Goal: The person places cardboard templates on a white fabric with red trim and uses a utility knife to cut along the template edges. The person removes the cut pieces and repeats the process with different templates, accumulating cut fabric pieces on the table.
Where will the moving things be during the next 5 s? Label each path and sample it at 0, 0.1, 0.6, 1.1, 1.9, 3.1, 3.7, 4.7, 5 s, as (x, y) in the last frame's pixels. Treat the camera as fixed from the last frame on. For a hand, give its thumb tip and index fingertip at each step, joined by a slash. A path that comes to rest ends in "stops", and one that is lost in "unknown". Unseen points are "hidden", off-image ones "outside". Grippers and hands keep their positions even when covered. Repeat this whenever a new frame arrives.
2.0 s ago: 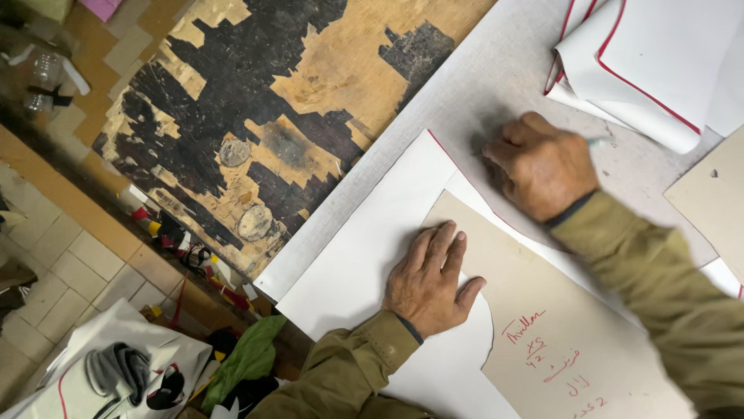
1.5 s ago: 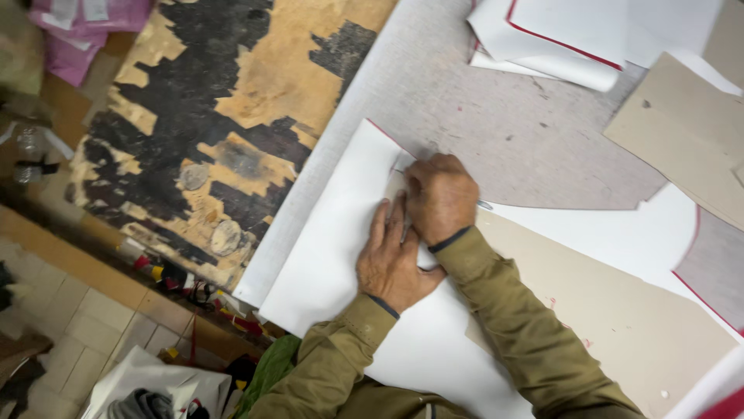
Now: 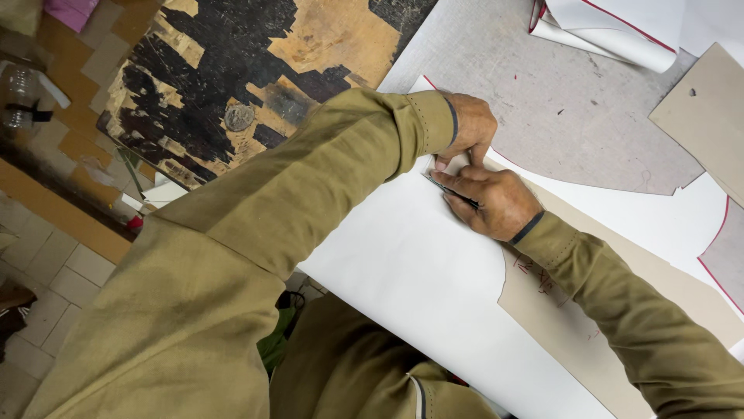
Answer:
teal utility knife: (458, 194) (458, 193) (489, 223) (515, 268) (489, 329) (584, 398) (536, 348) outside outside
left hand: (436, 164)/(474, 173) (437, 164)/(474, 173) (438, 165)/(475, 176) (441, 168)/(467, 175) (432, 160)/(471, 167) (493, 283)/(573, 268) (515, 270)/(582, 270) (507, 291)/(576, 270) (509, 291)/(581, 270)
right hand: (451, 204)/(437, 180) (449, 204)/(434, 179) (478, 228)/(461, 203) (505, 270)/(500, 243) (481, 329)/(496, 308) (568, 392)/(575, 378) (509, 321)/(509, 314) outside outside

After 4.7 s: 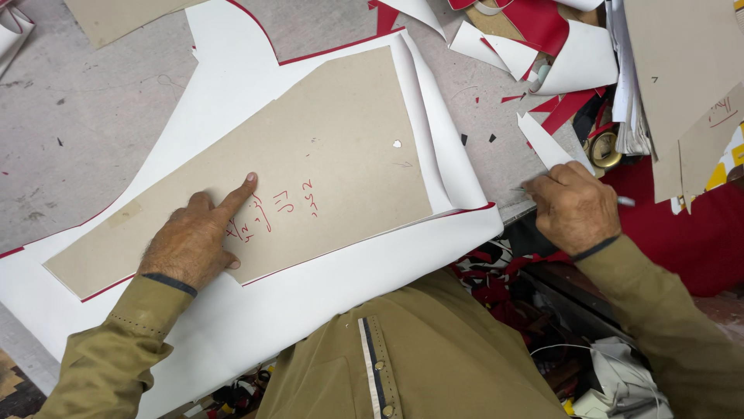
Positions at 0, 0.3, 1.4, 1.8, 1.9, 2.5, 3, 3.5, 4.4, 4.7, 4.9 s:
teal utility knife: (581, 196) (452, 228) (468, 229) (432, 166) (425, 175) (426, 175) (430, 175) (432, 175) (440, 171) (451, 158) (452, 156)
white fabric sheet with red edges: (273, 180) (273, 180) (274, 175) (262, 170) (265, 171) (266, 171) (268, 172) (267, 173) (273, 178) stops
long red triangular fabric scrap: (453, 151) (453, 151) (467, 134) (472, 128) stops
left hand: (232, 269)/(255, 185) (232, 269)/(254, 182) (229, 266)/(256, 180) (232, 267)/(246, 188) (236, 269)/(238, 198) (180, 255)/(126, 245) (186, 255)/(130, 243) (189, 257)/(134, 241) (182, 254)/(135, 238) stops
right hand: (536, 192)/(529, 186) (454, 222)/(455, 202) (463, 233)/(460, 216) (406, 181)/(413, 144) (401, 184)/(407, 148) (403, 186)/(409, 154) (407, 184)/(413, 154) (411, 180)/(417, 150) (424, 173)/(427, 146) (429, 158)/(433, 141) (426, 156)/(432, 137)

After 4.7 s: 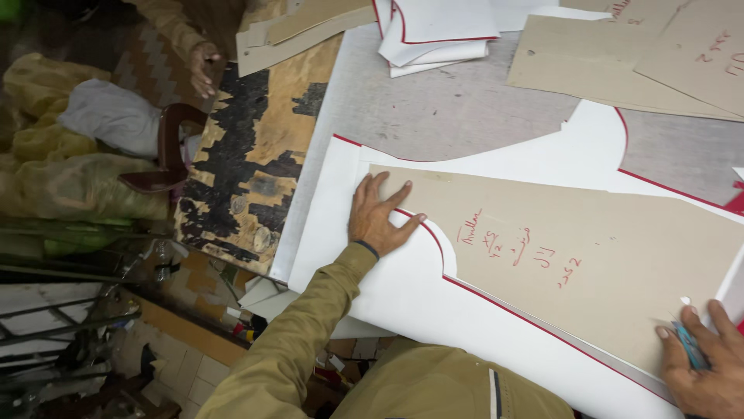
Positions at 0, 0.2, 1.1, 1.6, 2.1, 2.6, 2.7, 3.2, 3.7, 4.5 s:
teal utility knife: (689, 346) (692, 345) (689, 345) (688, 345) (682, 341) (681, 343) (683, 342) (682, 342) (695, 346) (428, 175)
left hand: (422, 220)/(409, 187) (423, 221)/(410, 188) (420, 220)/(408, 187) (420, 219)/(407, 186) (417, 219)/(405, 188) (416, 221)/(405, 189) (416, 221)/(405, 189) (417, 221)/(404, 189) (449, 222)/(407, 185) (445, 225)/(387, 180)
right hand: (662, 326)/(681, 317) (660, 322)/(684, 313) (661, 329)/(689, 318) (662, 330)/(686, 315) (656, 327)/(685, 308) (656, 329)/(688, 309) (656, 329)/(687, 310) (656, 329)/(686, 312) (666, 333)/(693, 324) (399, 171)/(393, 165)

